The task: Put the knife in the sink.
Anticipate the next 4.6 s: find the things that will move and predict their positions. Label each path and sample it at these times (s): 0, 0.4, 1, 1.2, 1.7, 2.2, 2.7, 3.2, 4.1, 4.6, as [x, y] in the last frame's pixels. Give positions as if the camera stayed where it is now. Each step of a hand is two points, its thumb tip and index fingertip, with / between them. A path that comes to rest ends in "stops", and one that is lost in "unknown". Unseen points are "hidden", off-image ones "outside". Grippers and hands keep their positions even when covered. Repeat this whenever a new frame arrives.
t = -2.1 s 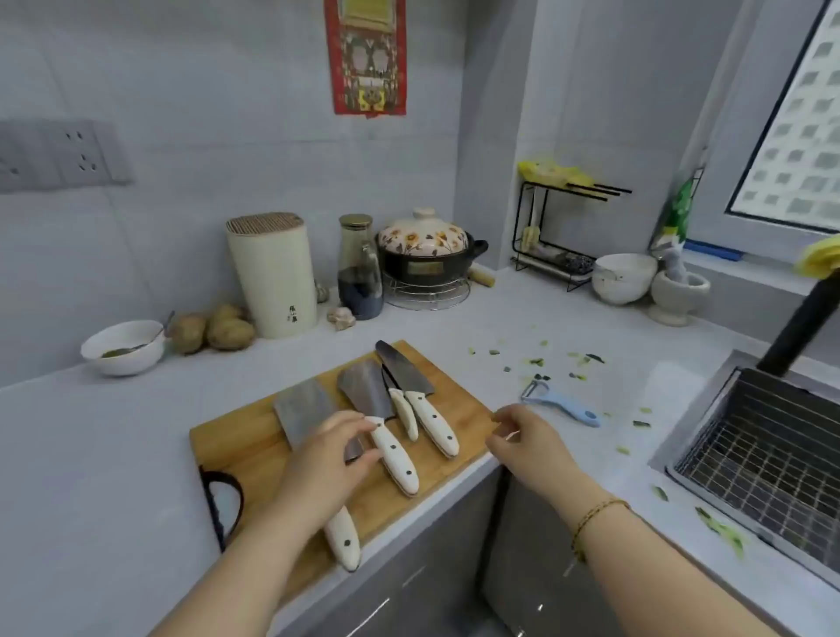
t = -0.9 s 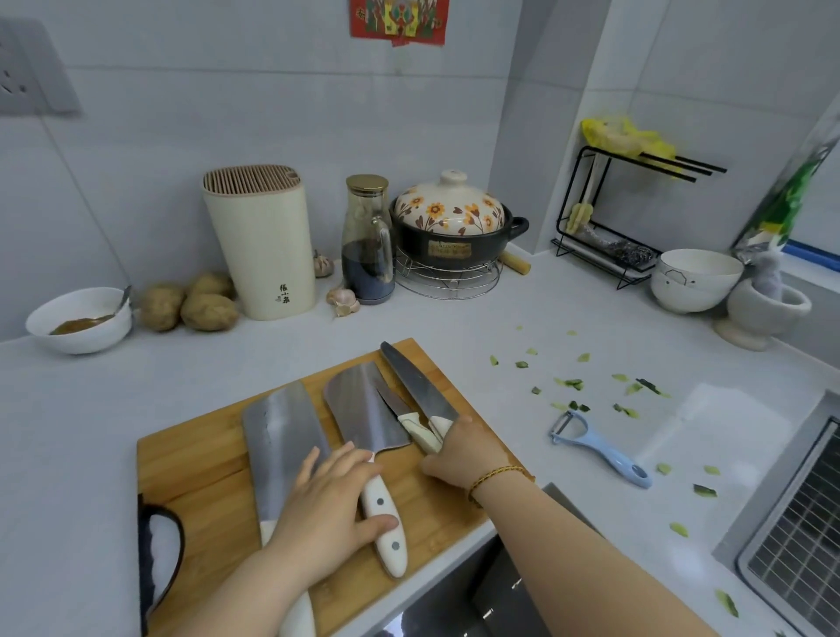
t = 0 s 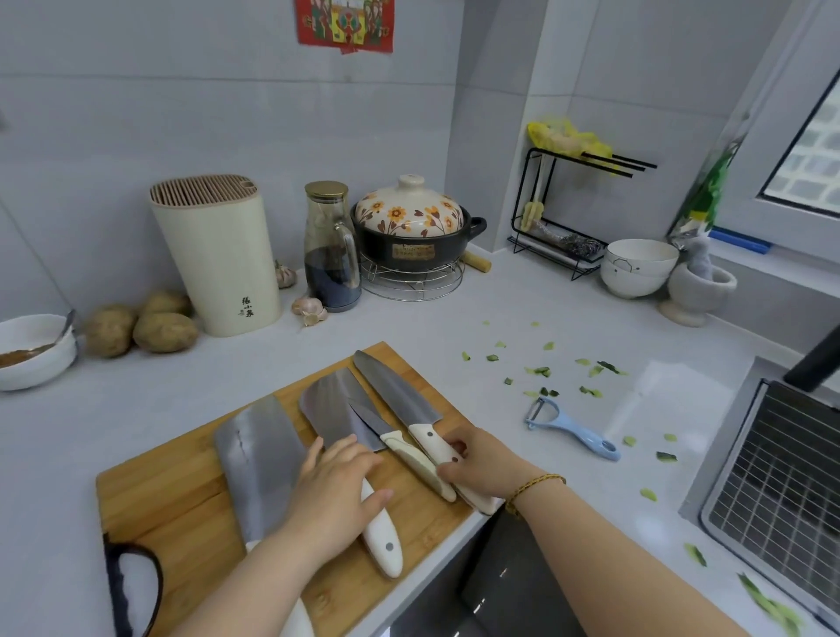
white-handled chef's knife: [416, 419] [422, 417] outside outside outside outside outside outside outside outside
left hand: [394, 467]/[389, 431] [401, 469]/[392, 428] [758, 542]/[697, 483] outside outside outside outside outside [699, 522]/[680, 514] [436, 517]/[405, 528]
right hand: [435, 462]/[436, 443] [436, 463]/[444, 443] outside outside outside outside outside outside outside [460, 462]/[461, 427]

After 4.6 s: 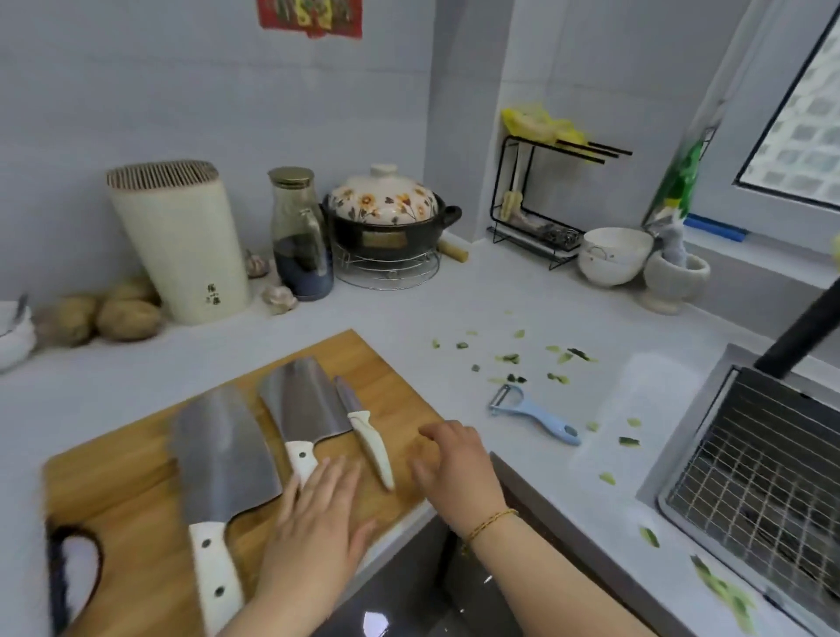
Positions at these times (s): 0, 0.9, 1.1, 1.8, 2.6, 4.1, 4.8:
small paring knife: [360, 420] [387, 389] [464, 380] outside outside outside outside
light blue peeler: [533, 411] [533, 411] [533, 411] [533, 411] [533, 411] [533, 411] [513, 405]
left hand: [378, 498]/[354, 512] [379, 492]/[369, 432] [445, 478]/[441, 471] outside/[810, 566] outside/[786, 558] [830, 530]/[796, 512] [420, 448]/[413, 411]
right hand: [408, 443]/[413, 410] [405, 415]/[409, 396] [486, 414]/[487, 392] outside outside outside [504, 405]/[502, 379]

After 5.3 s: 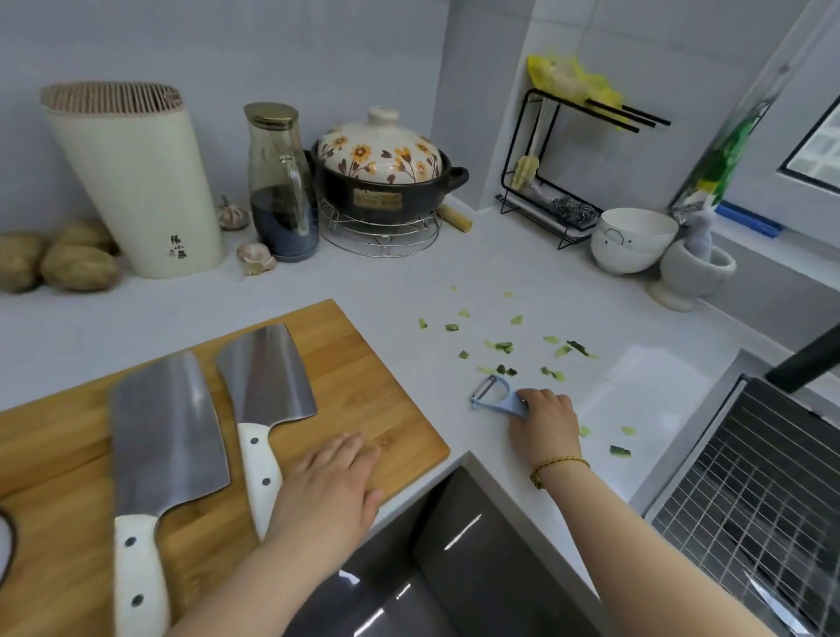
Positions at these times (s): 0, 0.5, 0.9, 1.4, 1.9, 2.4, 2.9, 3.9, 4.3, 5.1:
light blue peeler: [512, 403] [640, 427] outside outside [782, 635] outside stops
smaller white-handled cleaver: [264, 412] [264, 412] hidden hidden hidden hidden hidden [253, 415] [278, 413] [518, 408]
left hand: [392, 476]/[390, 426] [563, 534]/[554, 509] outside outside outside outside outside [184, 469]/[172, 419] [184, 480]/[179, 434] [423, 455]/[421, 430]
right hand: [527, 407]/[515, 389] [651, 436]/[649, 402] outside outside outside/[797, 632] outside outside [234, 455]/[266, 421] [273, 465]/[291, 429] [520, 477]/[532, 437]

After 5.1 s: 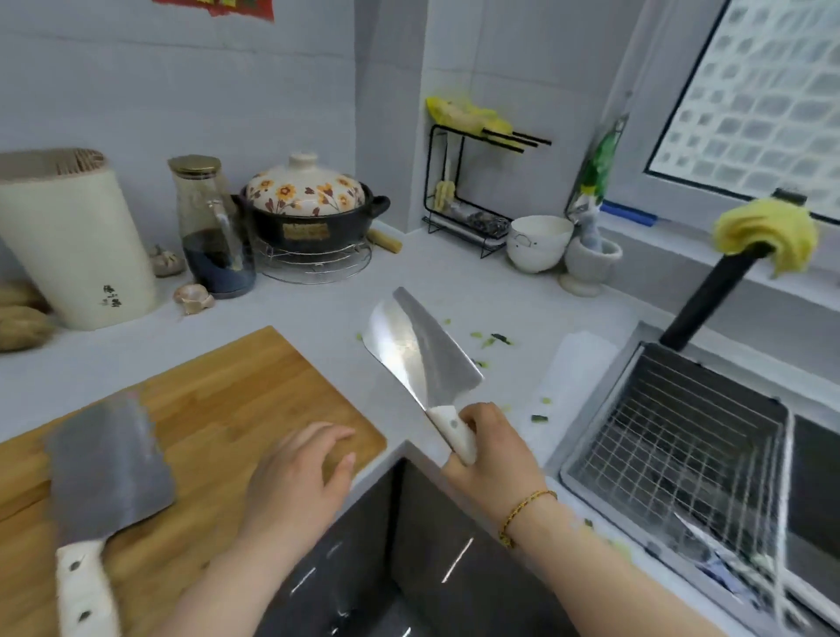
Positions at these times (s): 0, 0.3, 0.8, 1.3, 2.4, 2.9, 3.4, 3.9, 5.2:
smaller white-handled cleaver: [438, 386] [675, 431] outside [807, 621] [690, 598] [700, 598] stops
large white-handled cleaver: [105, 506] [105, 506] [105, 506] [105, 506] [105, 506] [105, 506] [105, 506] [105, 506] [208, 432]
left hand: [356, 434]/[356, 417] [583, 466]/[577, 444] [795, 556]/[771, 508] [769, 561]/[737, 555] [753, 552]/[733, 529] [768, 564]/[752, 541] [650, 531]/[637, 494] [136, 574]/[180, 561] [107, 581]/[131, 540]
right hand: [444, 443]/[454, 410] [702, 497]/[700, 461] outside outside outside/[723, 616] outside [744, 531]/[758, 486] [194, 573]/[208, 527] [241, 498]/[253, 471]

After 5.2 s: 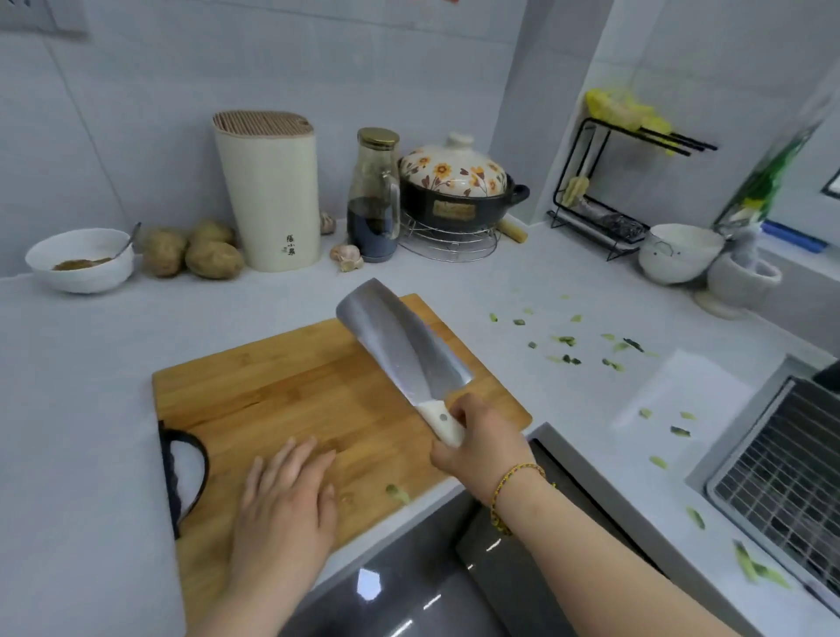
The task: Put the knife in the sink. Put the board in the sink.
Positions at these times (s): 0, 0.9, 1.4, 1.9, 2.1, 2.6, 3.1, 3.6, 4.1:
large white-handled cleaver: [423, 374] outside outside outside outside outside outside outside hidden
left hand: [329, 477]/[330, 451] outside outside outside outside outside outside outside [333, 503]/[325, 464]
right hand: [433, 437]/[445, 416] outside outside outside outside outside outside outside [506, 507]/[511, 507]

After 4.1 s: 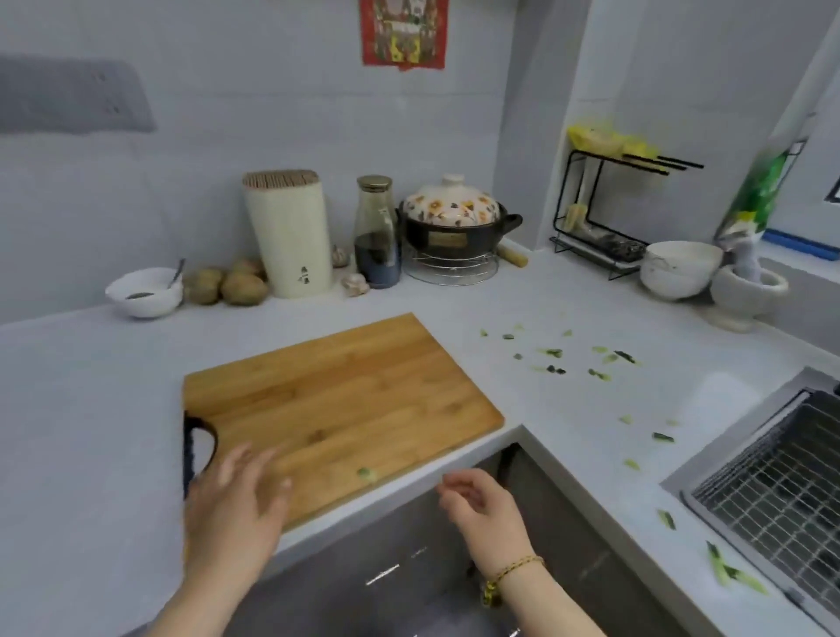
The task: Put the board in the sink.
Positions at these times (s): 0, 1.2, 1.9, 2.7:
wooden cutting board: [335, 410] [378, 427] [400, 406] [450, 432]
left hand: [282, 473]/[281, 443] outside/[239, 593] [310, 590]/[333, 489] [319, 621]/[362, 542]
right hand: [435, 485]/[435, 481] [441, 518]/[395, 515] [364, 542]/[355, 552] [438, 529]/[426, 516]

